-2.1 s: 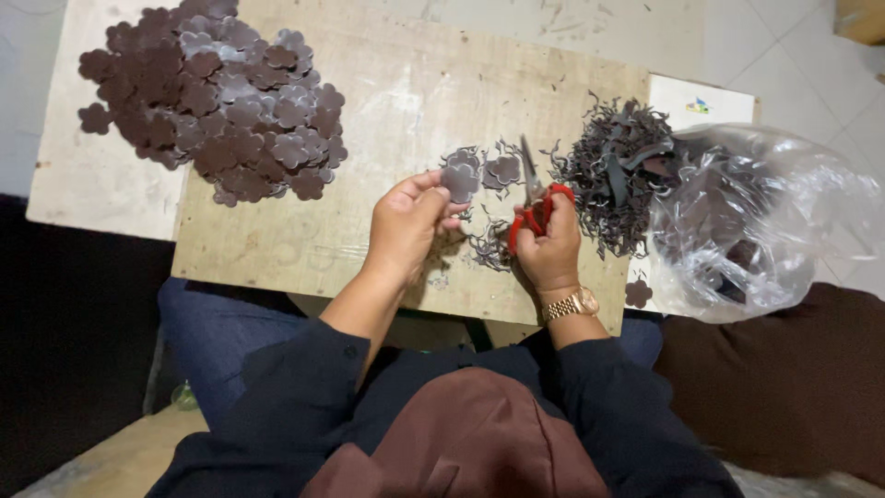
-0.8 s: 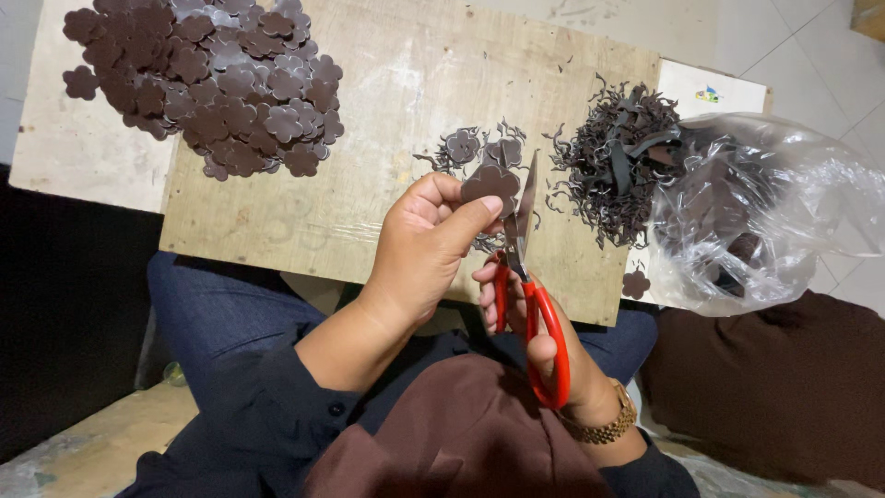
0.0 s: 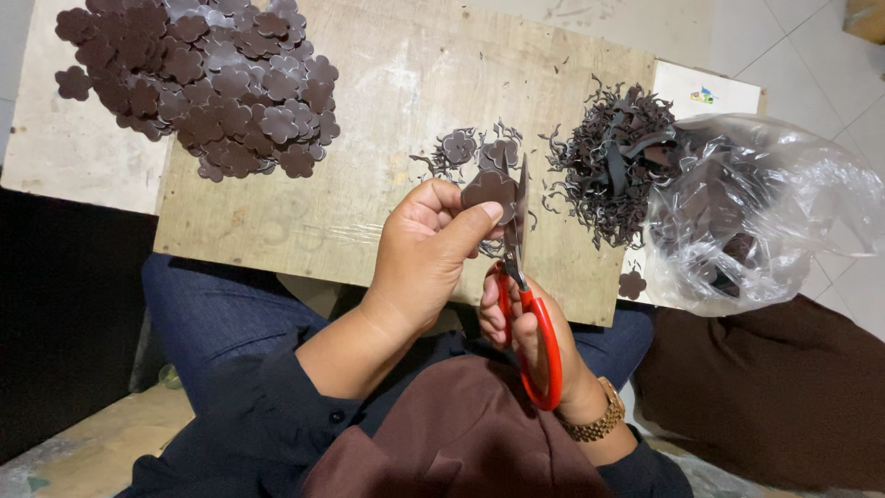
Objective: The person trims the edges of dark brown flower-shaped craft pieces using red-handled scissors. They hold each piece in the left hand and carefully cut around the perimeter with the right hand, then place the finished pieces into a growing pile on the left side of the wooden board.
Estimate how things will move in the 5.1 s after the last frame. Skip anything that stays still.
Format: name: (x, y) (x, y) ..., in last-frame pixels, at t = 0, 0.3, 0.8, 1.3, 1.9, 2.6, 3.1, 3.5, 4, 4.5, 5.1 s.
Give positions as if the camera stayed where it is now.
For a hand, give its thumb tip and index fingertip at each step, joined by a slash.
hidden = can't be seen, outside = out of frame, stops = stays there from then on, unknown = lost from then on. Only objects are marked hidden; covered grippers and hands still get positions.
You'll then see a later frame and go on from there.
dark brown flower-shaped piece: (489, 198) (485, 201) (482, 211) (486, 226) (499, 235) (502, 233) (502, 232) (497, 229) (481, 220) stops
left hand: (492, 212)/(476, 209) (489, 213)/(476, 210) (486, 223)/(472, 217) (493, 235)/(485, 230) (501, 237)/(494, 242) (502, 230)/(499, 236) (499, 228)/(492, 242) (497, 223)/(497, 229) (486, 220)/(484, 225) stops
right hand: (536, 317)/(484, 300) (533, 323)/(487, 311) (525, 324)/(491, 320) (532, 327)/(481, 308) (547, 327)/(471, 311) (528, 305)/(485, 310) (538, 317)/(480, 307) (534, 308)/(496, 316) (520, 319)/(475, 308) (517, 307)/(478, 309) (511, 290)/(479, 300)

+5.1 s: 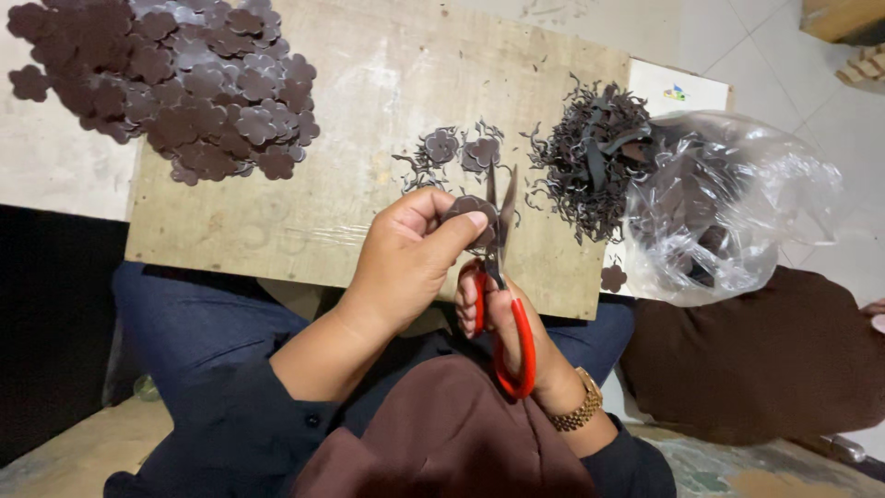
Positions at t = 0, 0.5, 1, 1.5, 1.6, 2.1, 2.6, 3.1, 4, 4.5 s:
dark brown flower-shaped piece: (472, 221) (468, 221) (468, 221) (463, 219) (461, 219) (462, 218) (451, 217) (445, 212) (479, 196) (473, 195)
left hand: (477, 217)/(473, 226) (475, 217)/(471, 226) (473, 218)/(469, 225) (470, 216)/(475, 218) (468, 212)/(474, 217) (468, 211)/(475, 219) (460, 212)/(466, 214) (459, 205)/(462, 208) (489, 206)/(485, 197) (479, 205)/(480, 185)
right hand: (500, 288)/(467, 299) (494, 295)/(464, 300) (500, 291)/(470, 308) (495, 300)/(463, 302) (495, 306)/(460, 301) (491, 297)/(463, 302) (493, 300)/(473, 317) (490, 292)/(478, 316) (519, 294)/(485, 310) (513, 303)/(483, 311)

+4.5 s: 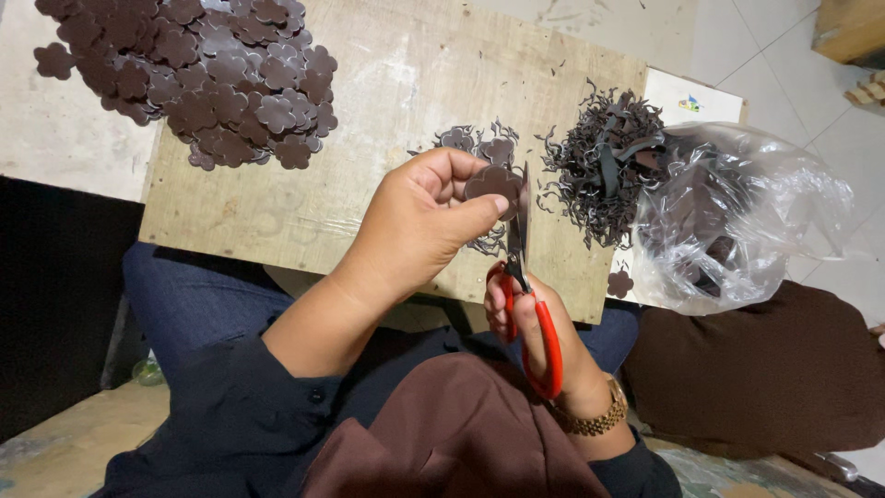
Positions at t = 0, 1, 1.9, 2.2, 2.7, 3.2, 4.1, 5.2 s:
dark brown flower-shaped piece: (494, 191) (492, 194) (493, 208) (494, 211) (499, 220) (501, 221) (499, 221) (475, 215)
left hand: (499, 201)/(500, 181) (492, 202)/(481, 162) (492, 213)/(485, 193) (497, 219)/(490, 205) (498, 224)/(494, 223) (499, 221)/(497, 221) (500, 224)/(494, 225) (486, 209)/(486, 209)
right hand: (528, 299)/(495, 308) (519, 305)/(489, 312) (515, 306)/(481, 303) (521, 302)/(488, 309) (533, 310)/(475, 294) (529, 308)/(474, 280) (526, 293)/(487, 311) (513, 304)/(498, 320)

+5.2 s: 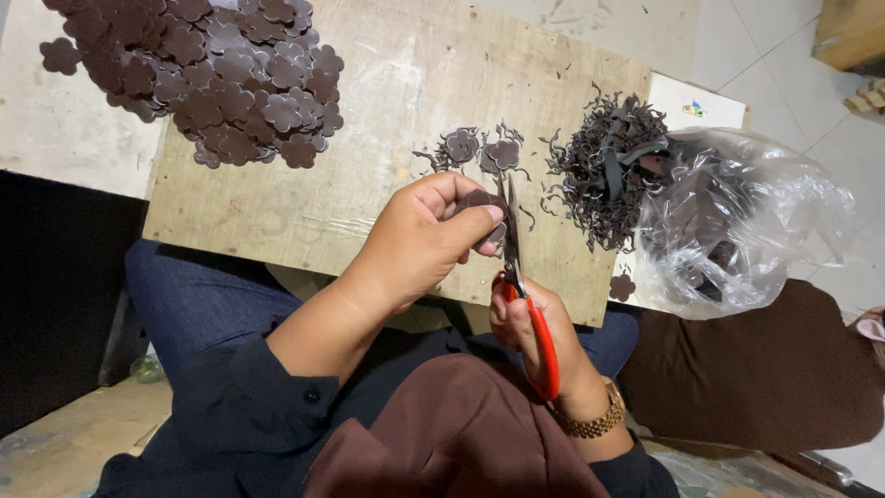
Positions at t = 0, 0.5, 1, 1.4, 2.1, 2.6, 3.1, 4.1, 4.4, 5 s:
dark brown flower-shaped piece: (483, 217) (481, 219) (479, 218) (477, 212) (489, 207) (485, 212) (490, 207) (498, 216) (497, 213) (506, 227)
left hand: (494, 212)/(494, 211) (496, 217)/(495, 217) (495, 220)/(493, 222) (493, 217)/(488, 213) (496, 221)/(504, 217) (495, 224)/(498, 225) (493, 216)/(493, 223) (499, 225)/(493, 228) (502, 223)/(496, 222) (509, 235)/(506, 229)
right hand: (519, 306)/(503, 322) (527, 307)/(491, 319) (525, 305)/(501, 322) (524, 305)/(498, 321) (531, 299)/(503, 316) (533, 302)/(502, 318) (530, 306)/(504, 322) (527, 308)/(493, 319) (529, 301)/(500, 319) (542, 317)/(484, 315)

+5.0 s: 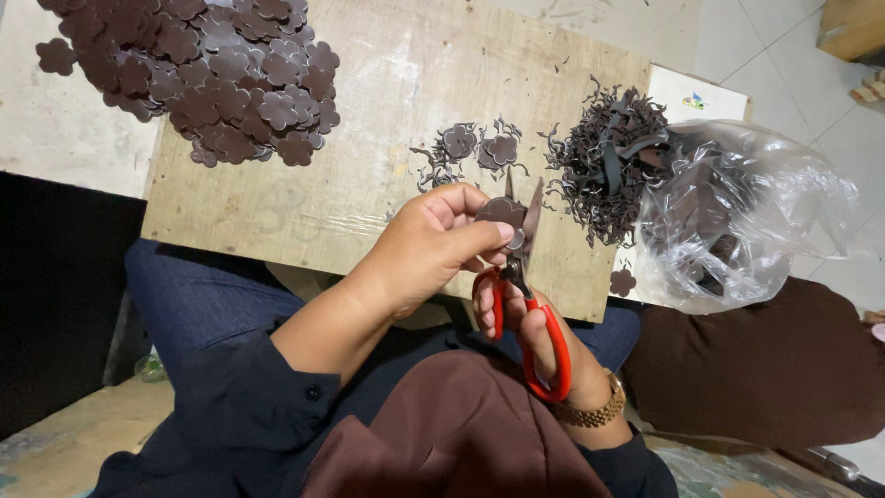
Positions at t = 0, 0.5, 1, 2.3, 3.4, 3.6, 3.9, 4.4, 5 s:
dark brown flower-shaped piece: (502, 223) (509, 230) (509, 229) (498, 230) (480, 220) stops
left hand: (505, 231)/(502, 225) (507, 237)/(502, 237) (510, 233)/(503, 236) (502, 225)/(499, 225) (490, 221)/(482, 231) (490, 221)/(487, 229) (491, 220)/(488, 228) (501, 223)/(496, 233) (496, 225)/(494, 230)
right hand: (537, 312)/(481, 311) (545, 301)/(486, 301) (536, 295)/(496, 309) (531, 282)/(502, 312) (524, 300)/(486, 314) (523, 298)/(485, 313) (525, 298)/(492, 316) (523, 307)/(484, 314) (522, 301)/(494, 316)

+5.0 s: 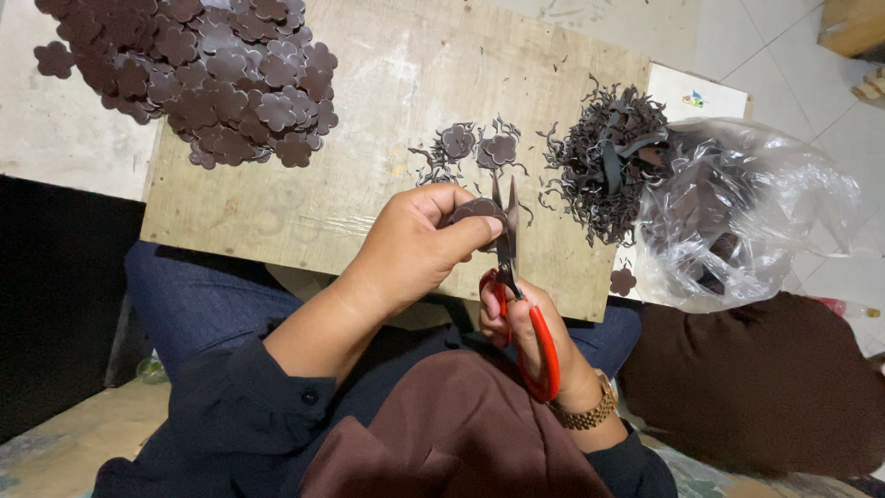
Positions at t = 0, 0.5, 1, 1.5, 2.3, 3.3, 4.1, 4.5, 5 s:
red-handled scissors: (509, 281) (508, 278) (507, 281) (506, 280) (509, 274) (504, 273) (504, 273) (483, 230) (470, 233)
dark brown flower-shaped piece: (478, 221) (477, 218) (478, 219) (477, 219) (485, 218) (473, 200) (469, 203) (494, 224) (479, 215)
left hand: (495, 225)/(493, 230) (495, 219)/(498, 226) (494, 221)/(497, 225) (490, 220)/(495, 225) (497, 220)/(502, 220) (483, 206)/(489, 207) (481, 208)/(485, 206) (502, 232)/(510, 221) (494, 223)/(497, 220)
right hand: (521, 301)/(493, 317) (527, 303)/(490, 318) (528, 314)/(484, 316) (519, 301)/(495, 319) (522, 296)/(492, 312) (516, 297)/(490, 321) (482, 300)/(480, 285) (482, 277)/(487, 242) (539, 238)/(532, 232)

